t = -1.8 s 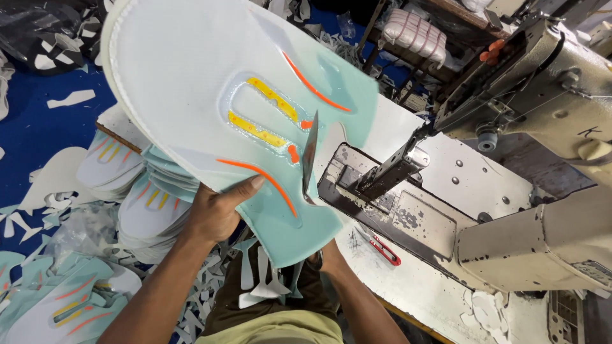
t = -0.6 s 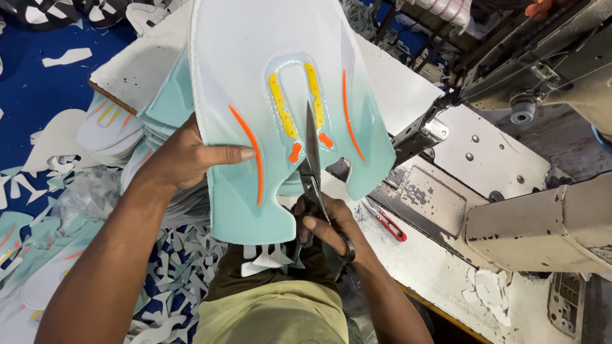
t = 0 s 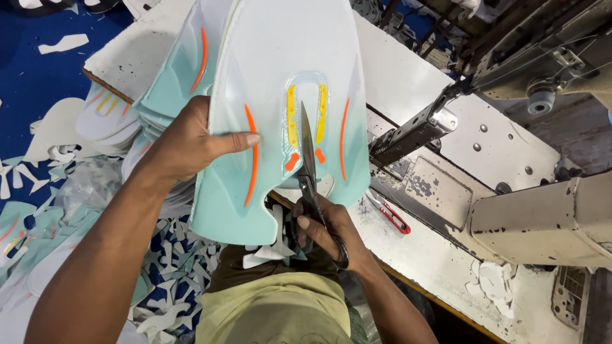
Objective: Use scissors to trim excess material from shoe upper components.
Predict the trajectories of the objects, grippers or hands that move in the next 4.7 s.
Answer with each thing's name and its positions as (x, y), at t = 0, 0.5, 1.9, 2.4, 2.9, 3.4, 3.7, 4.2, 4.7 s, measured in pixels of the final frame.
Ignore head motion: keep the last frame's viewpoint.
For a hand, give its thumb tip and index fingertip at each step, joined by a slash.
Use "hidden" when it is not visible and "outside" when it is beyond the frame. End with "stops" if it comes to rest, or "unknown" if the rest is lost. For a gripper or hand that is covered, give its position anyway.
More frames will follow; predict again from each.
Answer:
large black-handled scissors: (309, 182) (309, 182) (323, 161) (327, 131) (318, 100) (303, 102) (306, 100) (298, 112) (299, 116)
white and mint shoe upper: (292, 115) (291, 120) (303, 132) (300, 127) (304, 131) (302, 134) (307, 140) (306, 140) (309, 134)
left hand: (256, 142)/(257, 126) (258, 146)/(259, 125) (283, 132)/(287, 111) (286, 122)/(289, 103) (276, 119)/(274, 75) (249, 116)/(244, 91) (252, 135)/(242, 100) (235, 136)/(235, 102) (256, 138)/(262, 106)
right hand: (300, 220)/(297, 217) (299, 219)/(298, 216) (306, 210)/(301, 168) (304, 184)/(302, 159) (303, 178)/(300, 161) (290, 184)/(287, 183) (282, 189)/(281, 197) (300, 196)/(300, 204) (300, 203)/(298, 190)

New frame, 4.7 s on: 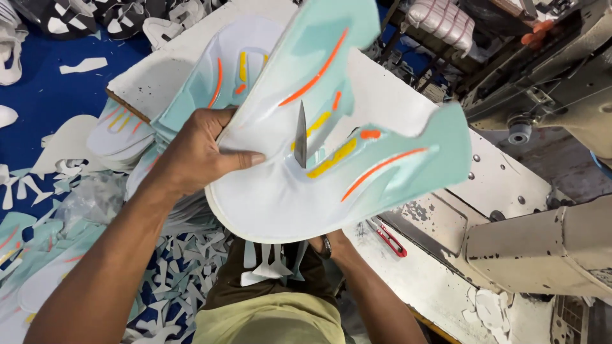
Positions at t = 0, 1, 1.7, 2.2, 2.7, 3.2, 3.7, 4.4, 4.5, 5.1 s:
large black-handled scissors: (301, 141) (309, 130) (309, 135) (310, 137) (316, 144) (321, 121) (319, 114) (342, 177) (340, 170) (313, 170)
white and mint shoe upper: (311, 158) (305, 146) (296, 148) (296, 151) (304, 166) (306, 161) (297, 154) (87, 247) (49, 264) (49, 264)
white and mint shoe upper: (229, 72) (229, 72) (229, 72) (229, 72) (229, 72) (229, 72) (229, 72) (229, 72) (229, 72) (275, 41)
left hand: (262, 161)/(269, 132) (282, 152)/(272, 120) (277, 149)/(265, 123) (282, 157)/(270, 125) (287, 169)/(275, 135) (274, 155)/(276, 113) (263, 142)/(269, 90) unknown
right hand: (299, 224)/(298, 211) (299, 229)/(299, 210) (308, 233)/(305, 214) (321, 233)/(320, 212) (327, 229)/(329, 206) (325, 208)/(329, 180) (320, 211)/(326, 182) (333, 201)/(337, 202) (330, 193)/(334, 193) (312, 202)/(310, 199)

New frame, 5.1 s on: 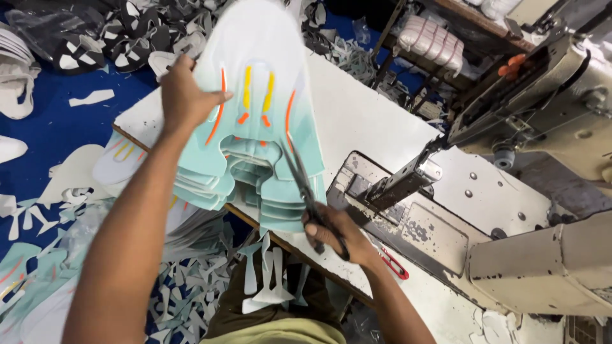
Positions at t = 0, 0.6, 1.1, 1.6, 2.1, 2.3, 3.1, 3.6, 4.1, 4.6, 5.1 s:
large black-handled scissors: (308, 196) (304, 176) (309, 157) (309, 150) (304, 166) (304, 178) (297, 201) (300, 201) (289, 211) (297, 193) (297, 179)
white and mint shoe upper: (256, 96) (240, 86) (225, 108) (227, 116) (238, 124) (247, 135) (259, 154) (271, 164) (256, 175) (260, 181) (266, 179)
left hand: (231, 97)/(192, 65) (230, 136)/(230, 102) (243, 149)/(242, 128) (247, 151)/(252, 136) (244, 153)/(246, 131) (241, 156)/(245, 132) (234, 171)/(247, 141) (246, 182)/(259, 148) (248, 170)/(254, 143) (261, 168)/(265, 146) (267, 167)/(272, 147)
right hand: (307, 229)/(306, 224) (295, 221)/(291, 197) (296, 227)/(298, 209) (308, 210)/(304, 205) (313, 201)/(304, 192) (296, 214)/(300, 206) (293, 243)/(297, 243) (292, 241)/(293, 239) (288, 247)/(288, 241) (291, 242)/(285, 231) (285, 223)/(281, 204)

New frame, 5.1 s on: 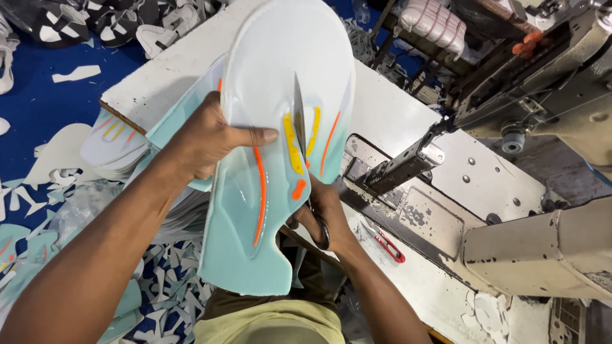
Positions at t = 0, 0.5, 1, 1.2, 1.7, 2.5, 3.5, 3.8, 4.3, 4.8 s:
large black-handled scissors: (303, 153) (301, 148) (301, 106) (291, 116) (295, 113) (288, 148) (288, 131) stops
white and mint shoe upper: (282, 143) (288, 138) (295, 144) (293, 152) (307, 153) (308, 162) (268, 128) (259, 135) (267, 146) (273, 162)
left hand: (274, 140)/(279, 119) (267, 131)/(268, 106) (271, 139)/(266, 104) (253, 130)/(249, 101) (256, 149)/(247, 122) (247, 169)/(250, 141) (247, 152)/(241, 131) (243, 155)/(231, 126) (255, 165)/(239, 127) (259, 180)/(248, 141)
right hand: (290, 198)/(286, 179) (296, 198)/(292, 170) (302, 191)/(299, 179) (291, 194)/(288, 188) (277, 201)/(272, 208) (297, 225)/(295, 211) (308, 212)/(295, 211) (291, 227)/(289, 208) (291, 224)/(293, 200) (308, 214)/(310, 190)

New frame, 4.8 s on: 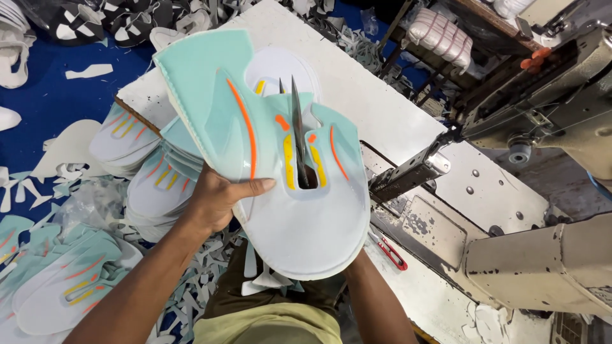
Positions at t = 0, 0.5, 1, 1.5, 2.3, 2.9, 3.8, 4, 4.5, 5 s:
large black-handled scissors: (299, 139) (304, 149) (308, 146) (282, 148) (321, 204) (319, 212) (337, 208) (313, 177) (312, 160) (312, 159)
white and mint shoe upper: (285, 167) (284, 184) (274, 189) (249, 196) outside (36, 296) stops
white and mint shoe upper: (273, 76) (273, 76) (273, 76) (273, 76) (273, 76) (271, 106) (221, 74) (239, 94) (231, 104) (239, 111)
left hand: (269, 185)/(260, 146) (254, 191)/(257, 145) (241, 189)/(251, 141) (214, 200)/(224, 142) (93, 162)/(71, 131) (250, 107)/(218, 76) (213, 122)/(201, 86) (233, 142)/(233, 122) (247, 162)/(250, 149) (252, 170)/(254, 156)
right hand: (313, 220)/(316, 197) (332, 216)/(334, 193) (339, 211)/(330, 200) (300, 247)/(302, 216) (313, 232)/(315, 233) (315, 245)/(313, 243) (323, 239)/(318, 232) (307, 241)/(303, 220) (297, 235)/(298, 216) (318, 212)/(310, 211)

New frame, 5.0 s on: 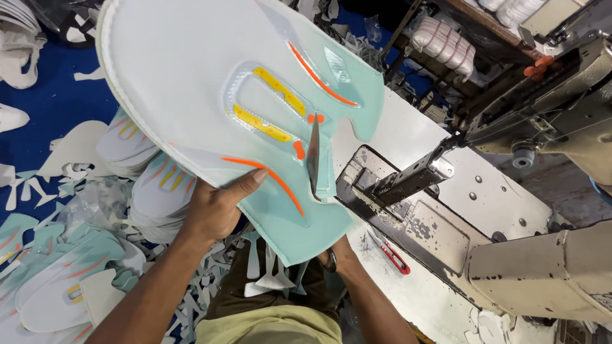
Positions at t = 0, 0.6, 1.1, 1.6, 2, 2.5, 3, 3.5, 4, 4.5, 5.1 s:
large black-handled scissors: (315, 167) (315, 170) (311, 200) (305, 209) (306, 207) (309, 204) (307, 202) (308, 201) (310, 181) (312, 151) (313, 145)
white and mint shoe upper: (249, 119) (256, 122) (280, 139) (283, 147) (290, 153) (292, 166) (291, 172) (289, 185) (296, 182) (303, 195) (321, 188)
left hand: (258, 177)/(261, 164) (263, 180)/(265, 167) (251, 181)/(256, 158) (250, 162)/(253, 140) (255, 168)/(258, 153) (262, 179)/(266, 165) (261, 177)/(263, 157) (272, 173)/(278, 154) (277, 171)/(281, 149) (281, 178)/(282, 147) (270, 184)/(265, 151)
right hand: (320, 219)/(312, 218) (322, 219)/(311, 217) (306, 238)/(308, 234) (300, 246)/(299, 243) (298, 247)/(296, 244) (300, 242)/(296, 239) (299, 237)/(300, 234) (301, 244)/(294, 232) (299, 230)/(293, 207) (306, 215)/(298, 215) (296, 226)/(291, 227)

